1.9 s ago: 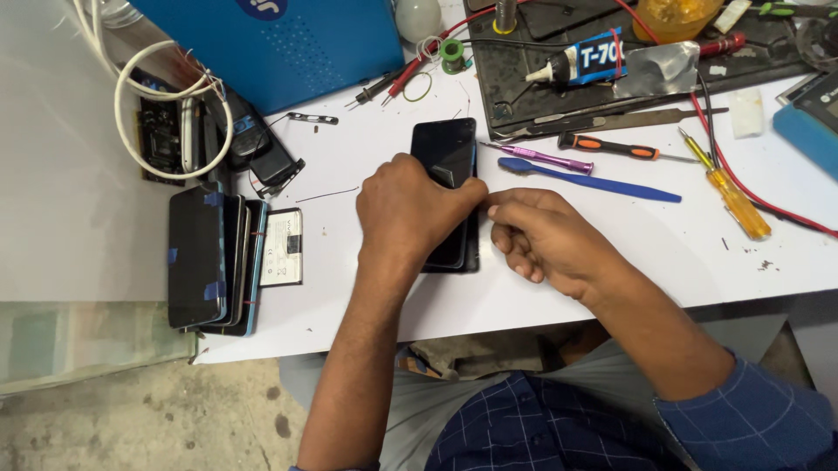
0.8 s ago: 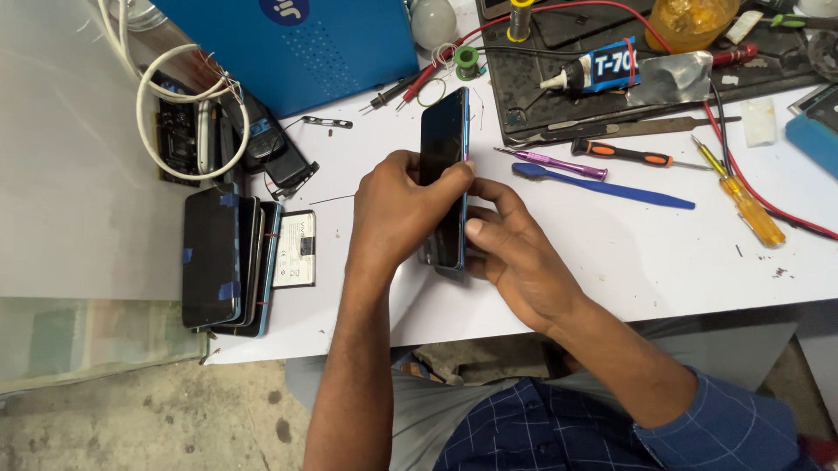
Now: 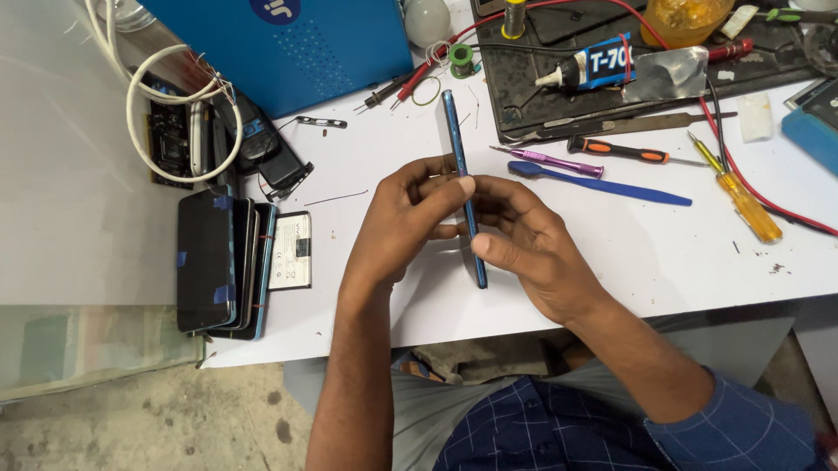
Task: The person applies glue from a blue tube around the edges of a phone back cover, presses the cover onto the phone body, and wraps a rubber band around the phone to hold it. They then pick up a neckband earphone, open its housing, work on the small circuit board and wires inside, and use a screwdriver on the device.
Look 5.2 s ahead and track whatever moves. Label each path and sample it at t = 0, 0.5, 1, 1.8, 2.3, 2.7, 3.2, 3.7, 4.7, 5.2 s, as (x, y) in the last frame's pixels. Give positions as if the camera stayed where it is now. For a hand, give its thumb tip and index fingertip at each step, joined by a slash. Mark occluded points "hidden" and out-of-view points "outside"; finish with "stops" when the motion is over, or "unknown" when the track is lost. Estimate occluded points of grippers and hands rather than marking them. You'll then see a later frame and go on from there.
blue smartphone with cracked back cover: (463, 190) (454, 182) (468, 203) (455, 193) (434, 131) (439, 128) (444, 120) (442, 127) (463, 178) (473, 201)
left hand: (464, 184)/(457, 170) (427, 161)/(470, 181) (455, 204)/(466, 187) (432, 149)/(431, 131) (432, 146)/(436, 138) (436, 143)/(443, 140) (447, 154)/(452, 142) (440, 154)/(446, 135) (413, 105)/(440, 137) (429, 124)/(448, 163)
right hand: (481, 242)/(469, 186) (466, 234)/(466, 174) (501, 176)/(487, 168) (475, 140)/(461, 168) (466, 162)/(464, 170) (461, 175)/(464, 161) (492, 141)/(476, 161) (476, 170)/(478, 174) (481, 158)/(476, 173) (499, 140)/(483, 164)

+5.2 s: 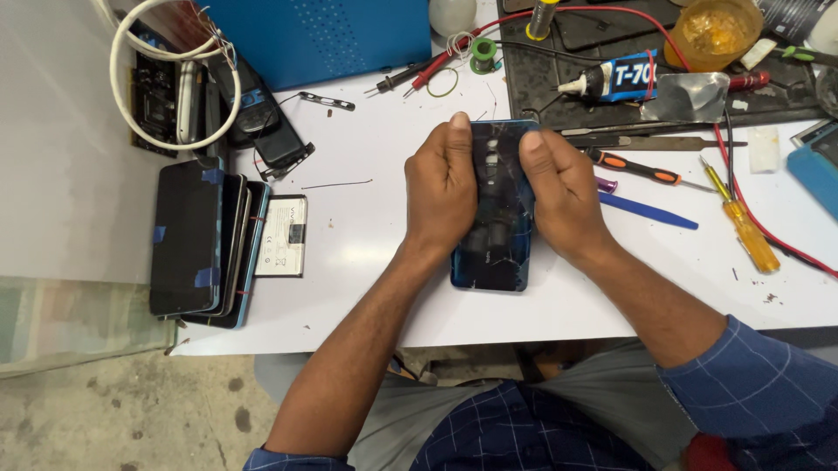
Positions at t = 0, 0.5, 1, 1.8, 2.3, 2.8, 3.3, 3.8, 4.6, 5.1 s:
blue smartphone with cracked back cover: (495, 204) (493, 171) (466, 152) (386, 215) (353, 228) (356, 220) (402, 213) (424, 200) (449, 237) (478, 240)
thin yellow-green rubber band: (443, 81) (443, 81) (443, 81) (443, 81) (443, 81) (449, 134) (455, 186) (467, 179) (475, 191) (483, 188)
left hand: (462, 117)/(472, 161) (461, 126)/(477, 163) (450, 116)/(448, 131) (420, 214)/(419, 181) (375, 242)/(385, 191) (379, 233)/(387, 183) (412, 239)/(442, 176) (423, 237)/(458, 192) (444, 281)/(494, 255) (474, 253)/(461, 243)
right hand: (532, 143)/(508, 166) (501, 168)/(488, 158) (476, 203)/(477, 194) (442, 276)/(429, 234) (432, 124)/(419, 104) (415, 130)/(422, 128) (479, 162)/(473, 179) (501, 180)/(465, 167) (491, 220)/(471, 187) (498, 213)/(476, 184)

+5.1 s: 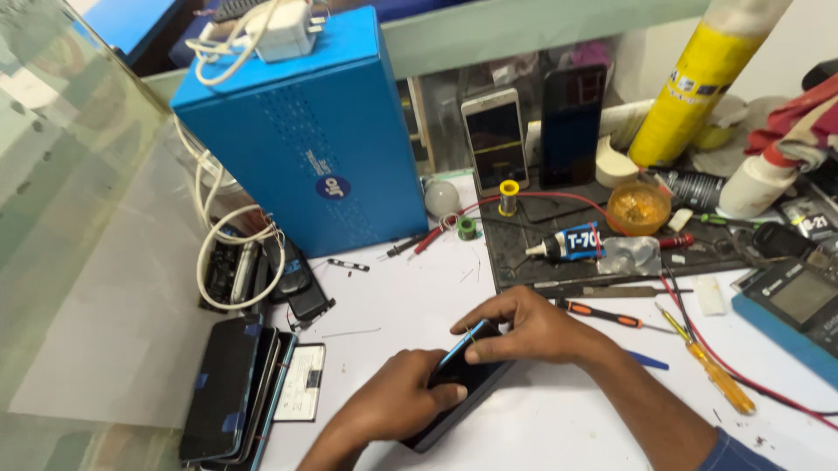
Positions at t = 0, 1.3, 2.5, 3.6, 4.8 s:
blue smartphone with cracked back cover: (461, 383) (408, 301) (409, 299) (440, 301) (415, 275)
thin yellow-green rubber band: (471, 335) (409, 295) (409, 298) (430, 305) (468, 269)
left hand: (457, 395)/(449, 386) (406, 293)/(406, 286) (410, 295)/(409, 286) (438, 314)/(430, 274) (410, 295)/(399, 270)
right hand: (472, 360)/(457, 335) (542, 191)/(578, 129) (432, 332)/(428, 288) (449, 323)/(455, 312) (531, 241)/(518, 261)

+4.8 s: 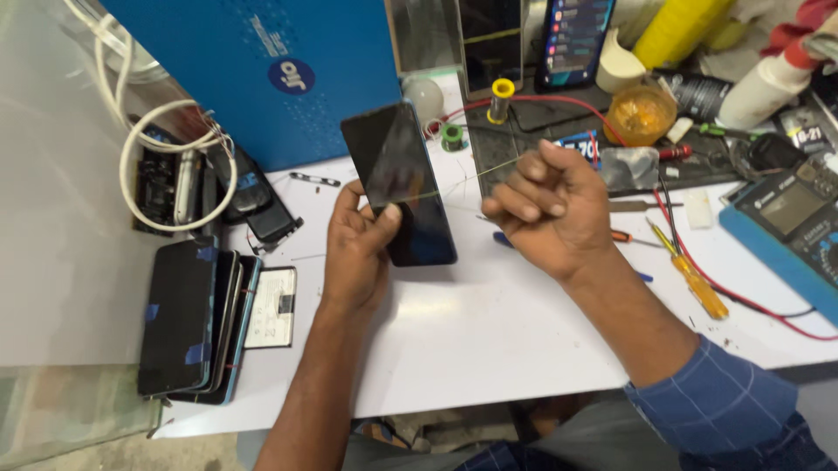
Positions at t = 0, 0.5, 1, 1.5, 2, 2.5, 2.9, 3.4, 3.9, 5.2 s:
blue smartphone with cracked back cover: (402, 187) (421, 202) (436, 221) (445, 223) (448, 221) (448, 208) (449, 206) (461, 201) (464, 182) (444, 185)
thin yellow-green rubber band: (465, 179) (438, 214) (499, 237) (467, 203) (463, 205) (443, 208) (449, 202) (461, 193) (463, 161) (441, 174)
left hand: (397, 210)/(383, 181) (411, 221)/(400, 183) (415, 241)/(442, 197) (415, 260)/(458, 191) (416, 255)/(455, 191) (422, 235)/(408, 182) (434, 224)/(417, 194) (442, 215)/(433, 190) (442, 195)/(425, 162) (426, 199)/(411, 183)
right hand: (549, 144)/(533, 167) (544, 150)/(475, 151) (487, 189)/(463, 193) (470, 212)/(464, 202) (478, 224)/(467, 181) (453, 227)/(450, 220) (457, 215)/(461, 212) (474, 199)/(474, 201) (485, 181)/(503, 141) (471, 197)/(478, 172)

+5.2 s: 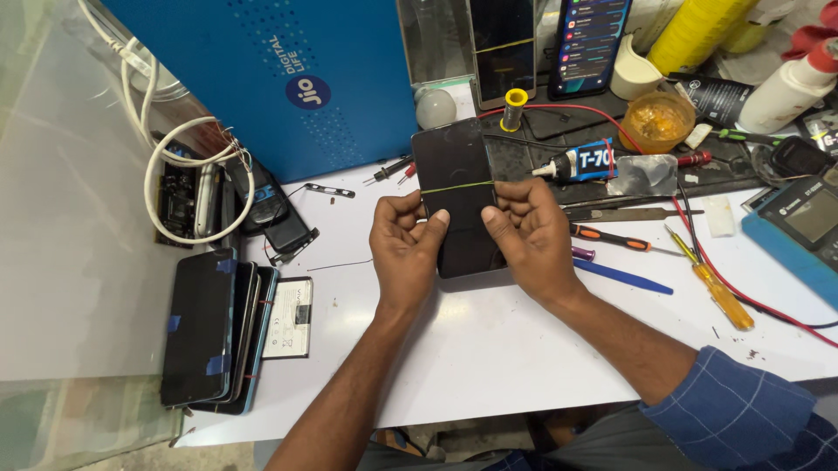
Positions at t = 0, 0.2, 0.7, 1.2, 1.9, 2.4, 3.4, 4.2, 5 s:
blue smartphone with cracked back cover: (460, 198) (461, 197) (460, 196) (460, 196) (473, 189) (478, 192) (478, 197) (478, 202) (456, 204)
thin yellow-green rubber band: (457, 186) (458, 184) (459, 191) (460, 193) (472, 190) (475, 190) (472, 194) (470, 200) (456, 199)
left hand: (442, 211)/(426, 195) (441, 218)/(419, 187) (440, 217)/(420, 196) (438, 211)/(426, 202) (451, 221)/(431, 195) (453, 221)/(436, 181) outside/(558, 468) outside/(563, 467) (438, 245)/(417, 207)
right hand: (487, 209)/(493, 184) (489, 212)/(494, 175) (487, 208)/(497, 178) (487, 208)/(493, 186) (515, 189)/(495, 187) (518, 188)/(503, 205) (506, 196)/(498, 200) (504, 199)/(498, 205) (490, 223)/(493, 181)

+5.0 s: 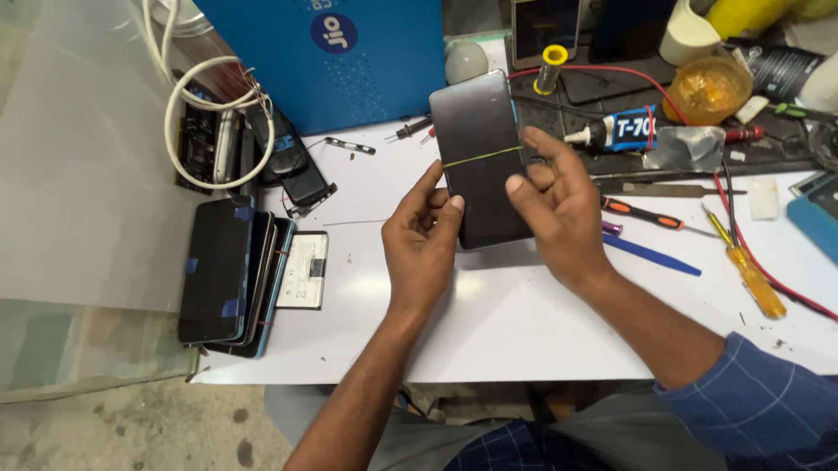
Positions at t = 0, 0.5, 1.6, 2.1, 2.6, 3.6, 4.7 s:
blue smartphone with cracked back cover: (482, 161) (471, 164) (447, 301) (495, 267) (618, 440) hidden hidden
thin yellow-green rubber band: (482, 156) (471, 164) (436, 299) (492, 287) hidden hidden hidden
left hand: (459, 203)/(440, 163) (451, 206)/(437, 175) (485, 325)/(435, 266) (544, 312)/(510, 248) outside/(565, 402) (371, 334)/(351, 334) (573, 270)/(563, 250)
right hand: (517, 182)/(524, 138) (504, 189)/(512, 153) (473, 396)/(465, 334) (667, 406)/(661, 336) (685, 308)/(683, 287) (611, 297)/(609, 295) (632, 294)/(628, 285)

